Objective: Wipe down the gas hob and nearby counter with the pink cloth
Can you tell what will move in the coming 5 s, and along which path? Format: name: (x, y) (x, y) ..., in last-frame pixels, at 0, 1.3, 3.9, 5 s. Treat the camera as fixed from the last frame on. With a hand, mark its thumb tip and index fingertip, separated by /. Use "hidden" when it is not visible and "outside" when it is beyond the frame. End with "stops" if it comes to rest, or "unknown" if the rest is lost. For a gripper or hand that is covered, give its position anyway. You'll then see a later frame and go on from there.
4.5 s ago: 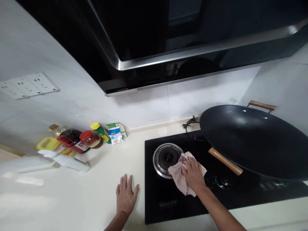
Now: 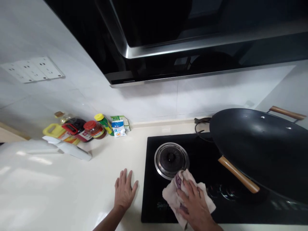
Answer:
pink cloth: (186, 197) (188, 194) (124, 166) (133, 165)
right hand: (181, 209)/(177, 192) (181, 200)/(180, 188) (114, 178)/(116, 169) (123, 187)/(125, 178)

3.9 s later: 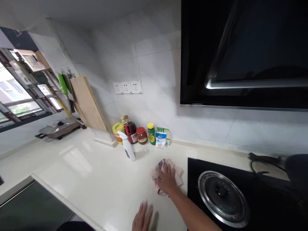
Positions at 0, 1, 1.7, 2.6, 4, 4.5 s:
pink cloth: (167, 176) (174, 178) outside (222, 230) outside outside
right hand: (158, 184)/(160, 175) (164, 199)/(165, 189) outside/(172, 227) outside/(212, 218) outside outside

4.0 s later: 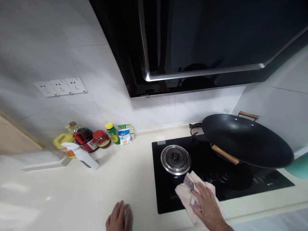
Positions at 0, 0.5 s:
pink cloth: (196, 197) (184, 208)
right hand: (193, 205)/(190, 193) (183, 225)/(176, 210)

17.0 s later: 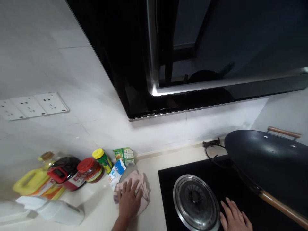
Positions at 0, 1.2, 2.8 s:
pink cloth: (133, 190) (149, 215) (150, 219)
blue and white salt packet: (116, 173) (120, 178) hidden
left hand: (138, 190)/(139, 182) (159, 219)/(159, 205) unknown

